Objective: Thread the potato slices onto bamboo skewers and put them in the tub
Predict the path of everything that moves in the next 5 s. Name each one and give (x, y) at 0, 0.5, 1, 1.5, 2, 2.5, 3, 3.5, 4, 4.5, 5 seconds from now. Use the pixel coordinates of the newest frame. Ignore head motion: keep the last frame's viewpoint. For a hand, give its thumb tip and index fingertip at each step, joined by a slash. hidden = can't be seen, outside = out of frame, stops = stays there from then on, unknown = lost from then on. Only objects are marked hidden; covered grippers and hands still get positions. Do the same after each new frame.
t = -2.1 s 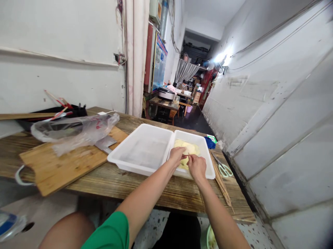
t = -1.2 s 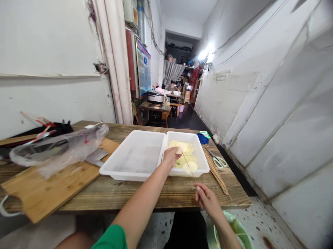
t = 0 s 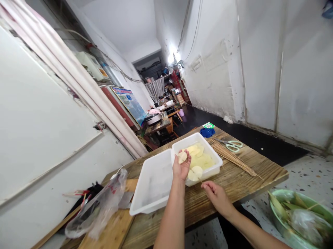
bamboo skewer: (196, 174) (196, 174) (196, 172) (192, 160) (203, 154) (213, 157) (210, 157) (205, 165) (203, 166) (210, 159) (211, 161)
potato slice: (195, 174) (195, 173) (195, 171) (194, 162) (205, 154) (213, 157) (212, 159) (210, 167) (208, 169) (215, 164) (216, 165)
potato slice: (182, 158) (183, 158) (183, 158) (187, 155) (199, 147) (207, 148) (207, 152) (202, 161) (200, 163) (207, 157) (208, 158)
left hand: (176, 155)/(181, 151) (180, 156)/(183, 154) (182, 157)/(185, 154) (180, 154)/(190, 152) (190, 156)/(191, 156) (200, 172)/(200, 161) (200, 159)/(199, 160) (188, 150)/(187, 151) (187, 152)/(187, 150) (203, 169)/(204, 164) (200, 156)/(198, 155)
right hand: (204, 185)/(201, 189) (203, 184)/(200, 189) (203, 182)/(199, 187) (201, 172)/(197, 174) (210, 166)/(208, 169) (219, 168)/(217, 170) (219, 171)/(217, 173) (219, 179)/(217, 179) (218, 179)/(217, 180) (223, 175)/(222, 175) (225, 176)/(223, 177)

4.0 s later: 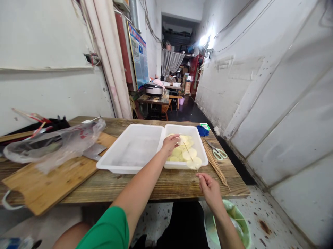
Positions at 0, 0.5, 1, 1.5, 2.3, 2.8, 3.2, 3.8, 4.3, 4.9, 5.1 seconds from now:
bamboo skewer: (191, 158) (200, 155) (200, 157) (192, 161) (189, 160) (189, 158) (188, 158) stops
potato slice: (194, 163) (203, 162) (203, 162) (195, 165) (192, 163) (192, 163) (191, 163) (189, 159) stops
potato slice: (189, 154) (199, 152) (199, 153) (191, 156) (188, 155) (188, 155) (187, 154) (186, 151) stops
potato slice: hidden hidden (187, 147) (183, 141) (182, 139) (182, 139) (182, 139) (181, 139) (180, 140) stops
left hand: (181, 138)/(180, 136) (185, 160)/(188, 156) (189, 147)/(188, 146) (183, 138)/(181, 138) (182, 136)/(179, 137) (181, 136)/(179, 137) stops
right hand: (200, 175)/(196, 175) (207, 174)/(203, 173) (207, 175)/(203, 174) (200, 177)/(195, 178) (197, 174)/(192, 175) (196, 174)/(192, 175) (195, 174)/(191, 175) (193, 173)/(189, 172) (193, 175)/(188, 174) stops

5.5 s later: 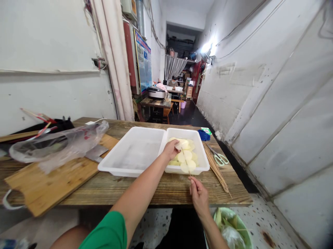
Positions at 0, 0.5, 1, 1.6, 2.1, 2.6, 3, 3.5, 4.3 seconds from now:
bamboo skewer: (186, 162) (187, 163) (185, 161) (184, 160) (184, 157) (182, 157) (182, 158) (181, 158) (185, 151)
potato slice: (188, 167) (189, 166) (185, 163) (185, 162) (184, 160) (183, 161) (183, 161) (182, 161) (185, 154)
potato slice: (185, 157) (186, 156) (182, 153) (182, 153) (182, 150) (180, 152) (180, 152) (180, 152) (184, 144)
potato slice: (180, 145) (181, 145) (181, 142) (181, 143) (179, 140) (178, 142) (179, 142) (179, 142) (183, 135)
left hand: (179, 142)/(178, 141) (180, 142)/(177, 143) (178, 138)/(184, 140) (180, 140)/(185, 140) (176, 136)/(182, 135) (179, 138)/(180, 136) (180, 139)/(180, 137) (180, 137)/(180, 136) (191, 145)/(192, 144)
right hand: (192, 181)/(187, 178) (191, 180)/(187, 177) (188, 176)/(184, 175) (189, 175)/(185, 176) (188, 173)/(184, 174) (188, 174)/(183, 175) (187, 174)/(182, 175) (187, 174)/(183, 174) (192, 169)/(188, 166)

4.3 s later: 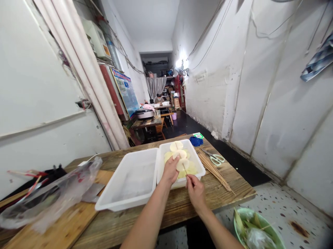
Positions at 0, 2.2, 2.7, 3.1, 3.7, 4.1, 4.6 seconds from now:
bamboo skewer: (182, 162) (133, 181) stops
potato slice: (183, 165) (132, 181) stops
potato slice: (180, 155) (134, 173) stops
potato slice: (176, 147) (136, 167) stops
bamboo skewer: hidden hidden hidden (214, 165) (199, 151) (198, 158) (192, 185)
potato slice: hidden hidden hidden hidden hidden (176, 163) (177, 155)
left hand: (181, 155)/(182, 154) (83, 196)/(78, 189) (182, 168)/(184, 164) (191, 170)/(191, 166) (184, 180)/(180, 174) (180, 159)/(176, 160) (176, 154)/(175, 153)
right hand: (187, 178)/(185, 177) (148, 161)/(148, 164) (214, 170)/(216, 173) (214, 166)/(214, 168) (208, 178)/(206, 173) (206, 184)/(204, 180) (195, 193)/(194, 192)

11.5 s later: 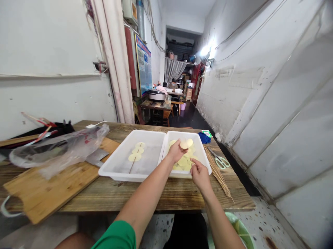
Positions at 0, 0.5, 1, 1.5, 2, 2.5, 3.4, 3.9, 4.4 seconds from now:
bamboo skewer: (190, 156) (186, 161) (187, 161) (193, 157) (191, 159) (188, 160) (188, 161) (187, 161) (189, 170)
potato slice: (186, 144) (182, 147) (182, 147) (188, 145) (186, 146) (184, 147) (185, 147) (185, 148) (189, 151)
left hand: (181, 139)/(185, 142) (179, 139)/(184, 141) (177, 137)/(184, 142) (187, 143)/(186, 142) (181, 139)/(186, 140) (182, 140)/(186, 142) (183, 141)/(187, 142) (186, 143)/(186, 142) (190, 147)/(190, 145)
right hand: (191, 164)/(189, 159) (188, 166)/(185, 166) (188, 165)/(185, 165) (198, 165)/(196, 163) (195, 167)/(191, 166) (192, 169)/(189, 168) (188, 167)/(185, 169) (187, 167)/(184, 170) (186, 162)/(184, 165)

